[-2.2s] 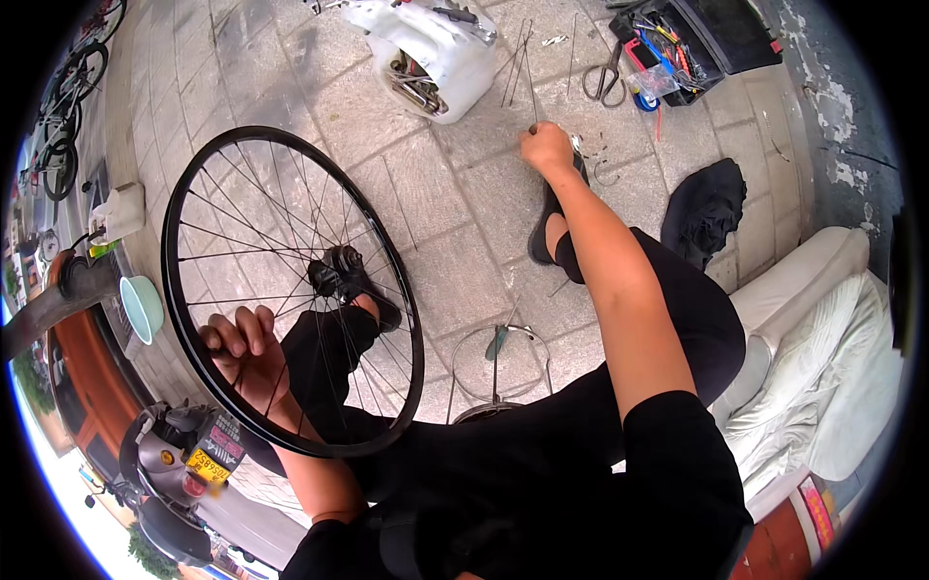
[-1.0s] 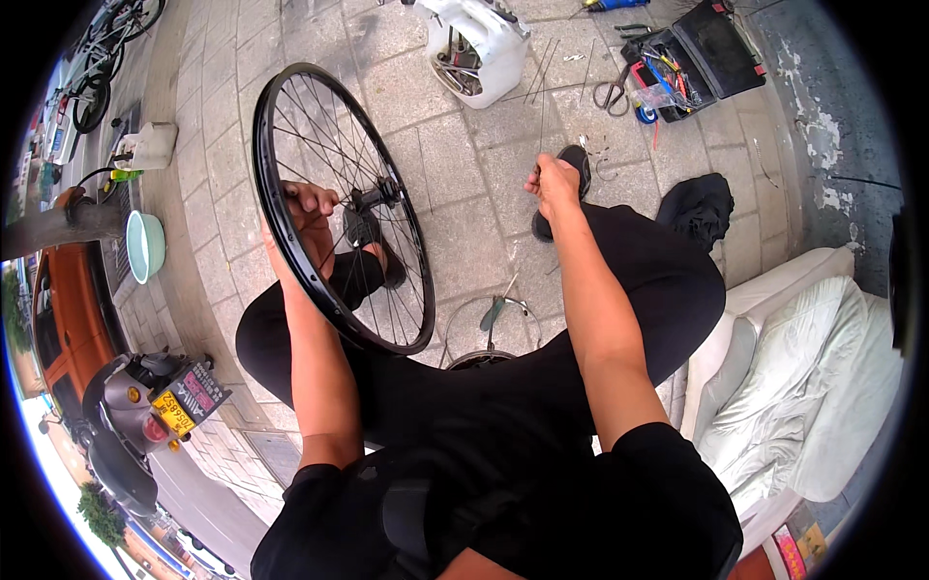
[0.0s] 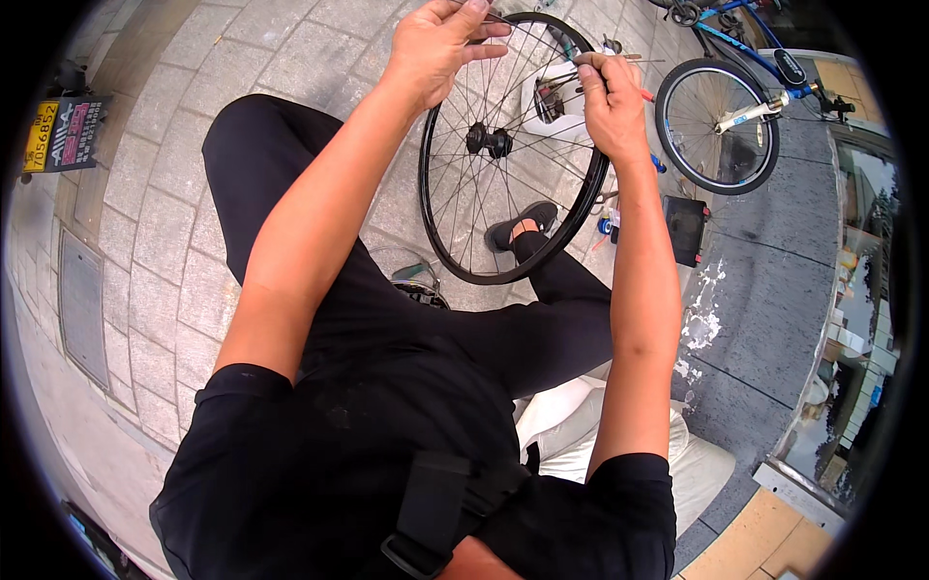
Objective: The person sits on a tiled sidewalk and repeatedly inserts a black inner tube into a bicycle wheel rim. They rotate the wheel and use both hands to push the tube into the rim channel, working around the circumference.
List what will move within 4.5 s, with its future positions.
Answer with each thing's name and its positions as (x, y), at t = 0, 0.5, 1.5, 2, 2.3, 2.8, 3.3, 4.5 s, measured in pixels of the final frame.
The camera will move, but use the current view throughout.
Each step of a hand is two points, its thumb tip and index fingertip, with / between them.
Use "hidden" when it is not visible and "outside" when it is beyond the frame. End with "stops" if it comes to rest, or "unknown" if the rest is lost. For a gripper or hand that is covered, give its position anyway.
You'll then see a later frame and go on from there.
black spoked bicycle wheel without tire: (508, 148) (518, 151) (529, 159) stops
thin black spoke: (534, 36) (414, 73) (443, 120) stops
left hand: (479, 3)/(483, 7) (394, 65)/(393, 64) (439, 114)/(431, 110) stops
right hand: (584, 72)/(581, 61) (627, 111)/(627, 106) (649, 143)/(647, 133) (651, 151)/(647, 142) (649, 147)/(646, 136) (648, 141)/(643, 131) (644, 136)/(643, 128) (643, 135)/(643, 127)

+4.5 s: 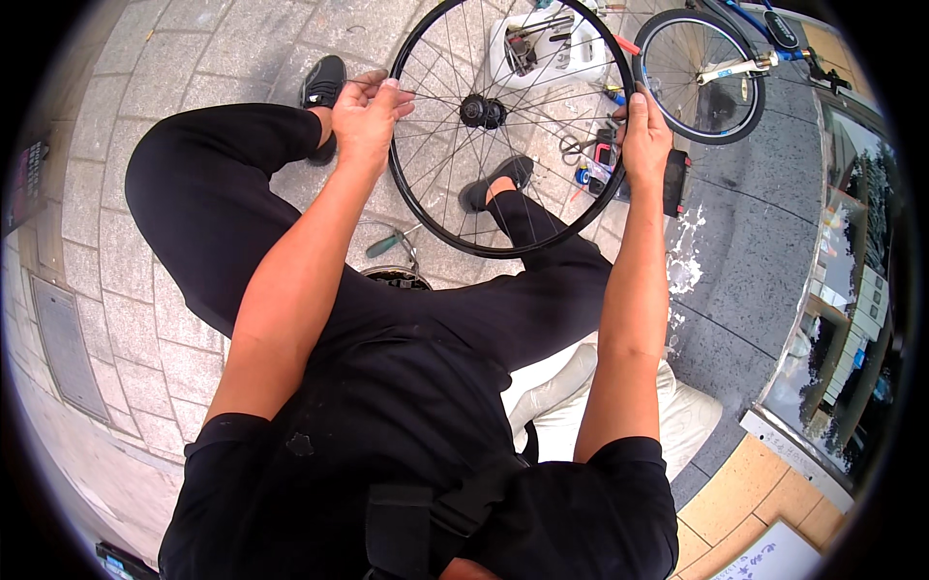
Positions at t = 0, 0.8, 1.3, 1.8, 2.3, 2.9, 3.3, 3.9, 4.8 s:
black spoked bicycle wheel without tire: (508, 122) (508, 123) (506, 124) (507, 125) (506, 123) (505, 124) (504, 123) (503, 124) (475, 132)
thin black spoke: (409, 91) (431, 93) (460, 108) (413, 93) (432, 98) (458, 99) (459, 101) (460, 102) (499, 140)
left hand: (394, 80)/(384, 76) (425, 88)/(418, 81) (454, 110)/(453, 101) (399, 85)/(396, 79) (424, 96)/(421, 89) (444, 99)/(443, 90) (445, 100)/(444, 91) (450, 102)/(449, 92) (557, 35)/outside
right hand: (636, 96)/(633, 85) (640, 109)/(634, 95) (643, 113)/(638, 100) (641, 114)/(638, 102) (643, 115)/(638, 101) (643, 110)/(639, 96) (640, 110)/(638, 97) (639, 106)/(636, 93) (531, 122)/(516, 141)

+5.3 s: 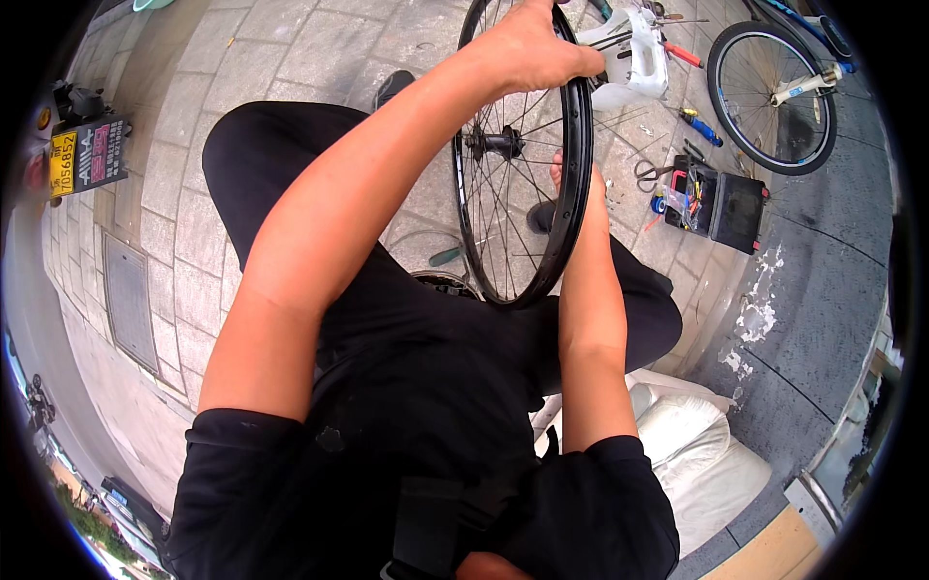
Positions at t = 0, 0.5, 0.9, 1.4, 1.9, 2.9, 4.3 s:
black spoked bicycle wheel without tire: (520, 145) (526, 149) (523, 145) (525, 145) (520, 111) (532, 136) (521, 132)
thin black spoke: (549, 159) (571, 137) (572, 144) (576, 123) (581, 83) (541, 101) hidden
left hand: (605, 63)/(558, 2) (613, 73)/(571, 8) (610, 85)/(571, 22) (610, 91)/(564, 12) (547, 74)/(530, 47) (474, 122)/(478, 94) (505, 66)/(512, 80)
right hand: (572, 141)/(562, 145) (636, 125)/(625, 123) (619, 119)/(613, 123) (586, 35)/(578, 31) (610, 48)/(594, 66) (553, 62)/(543, 84) (519, 108)/(520, 103)

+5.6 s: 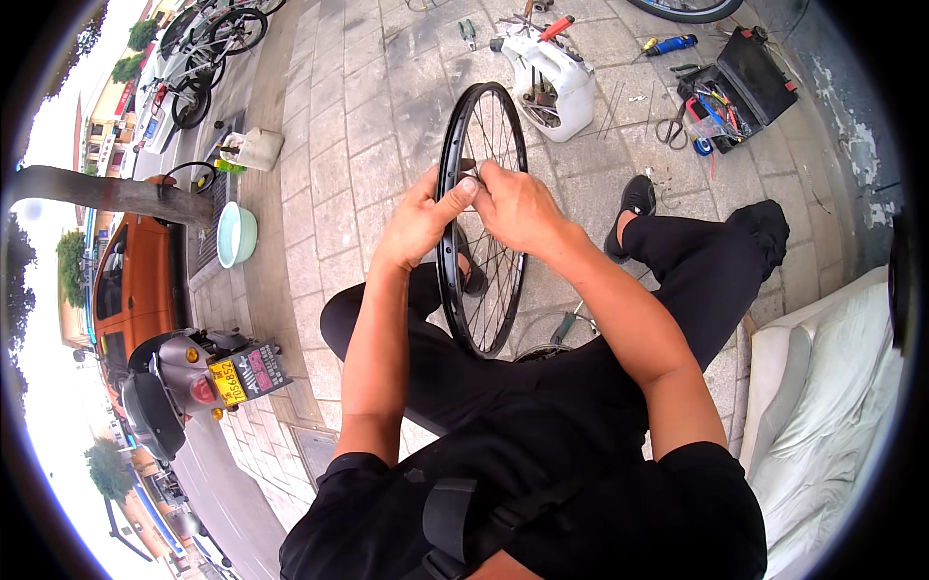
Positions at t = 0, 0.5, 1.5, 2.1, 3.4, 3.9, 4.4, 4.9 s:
black spoked bicycle wheel without tire: (483, 220) (489, 196) (479, 148) (481, 141) (521, 209) stops
left hand: (472, 182)/(474, 174) (473, 186)/(471, 186) (417, 156)/(417, 135) (418, 131)/(403, 133) (571, 197)/(534, 163) (584, 196)/(545, 161) stops
right hand: (480, 188)/(493, 186) (480, 164)/(478, 152) (651, 180)/(655, 184) (658, 178)/(663, 180) (541, 159)/(541, 146) (547, 155)/(551, 146) (558, 151)/(560, 143) (561, 153)/(561, 143)

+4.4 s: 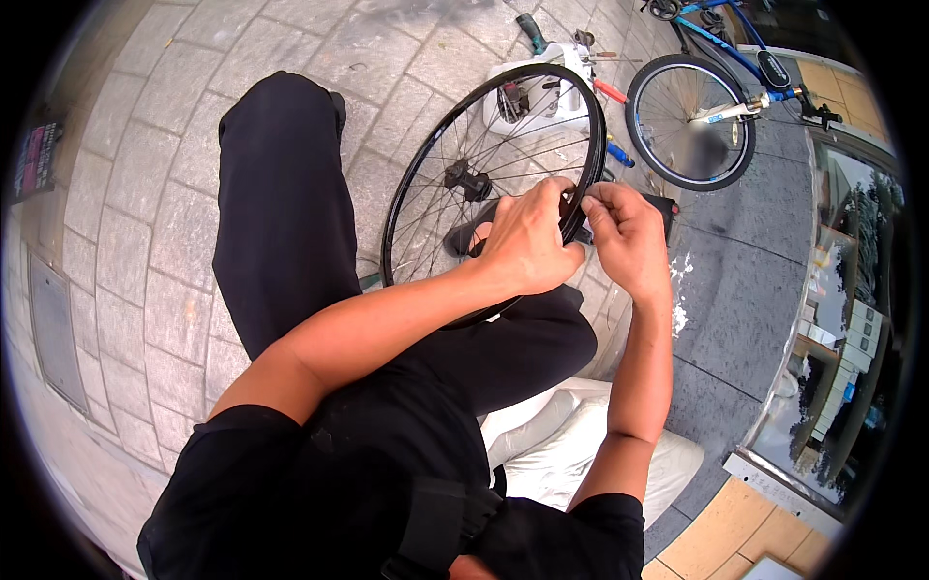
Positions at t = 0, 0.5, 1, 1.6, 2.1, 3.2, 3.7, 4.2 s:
black spoked bicycle wheel without tire: (491, 191) (491, 193) (499, 193) (507, 197) (500, 190) (514, 171) stops
left hand: (570, 243)/(560, 183) (571, 246)/(563, 188) (568, 244)/(557, 186) (563, 240)/(555, 186) (571, 249)/(560, 192) (560, 175)/(565, 176) (585, 178)/(592, 175) (593, 177)/(602, 172)
right hand: (591, 203)/(591, 196) (591, 207)/(592, 198) (592, 205)/(593, 198) (586, 206)/(588, 198) (593, 213)/(593, 208) (582, 202)/(598, 168) (598, 203)/(612, 178) (607, 202)/(619, 177)

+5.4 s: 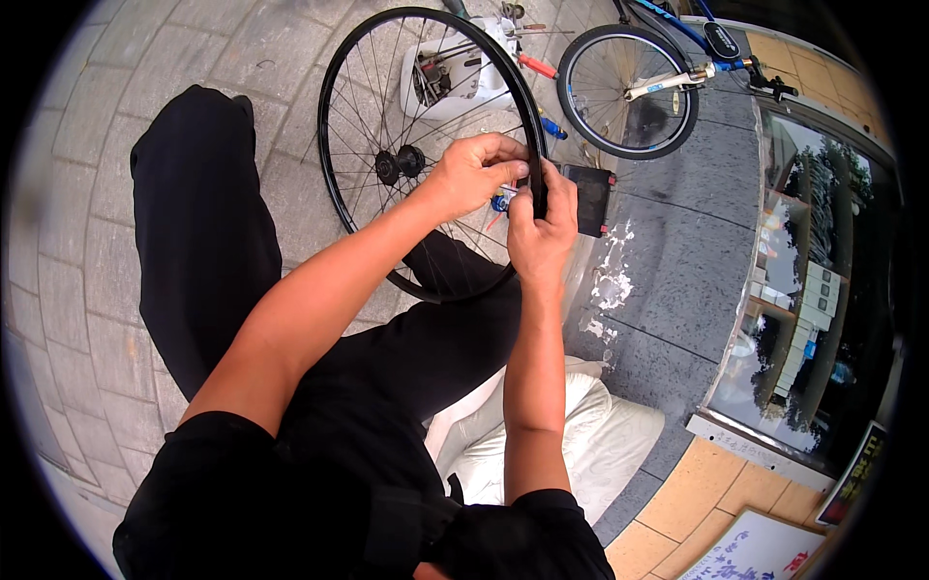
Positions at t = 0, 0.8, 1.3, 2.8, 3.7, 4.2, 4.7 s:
black spoked bicycle wheel without tire: (427, 157) (434, 159) (438, 160) (455, 175) (449, 173) stops
left hand: (525, 168)/(529, 160) (513, 169)/(517, 162) (508, 171)/(514, 161) (479, 172)/(477, 162) (478, 168)/(480, 162) (481, 175)/(487, 159) (483, 170)/(489, 162)
right hand: (528, 192)/(542, 159) (519, 195)/(538, 166) (517, 198)/(538, 169) (502, 210)/(531, 181) stops

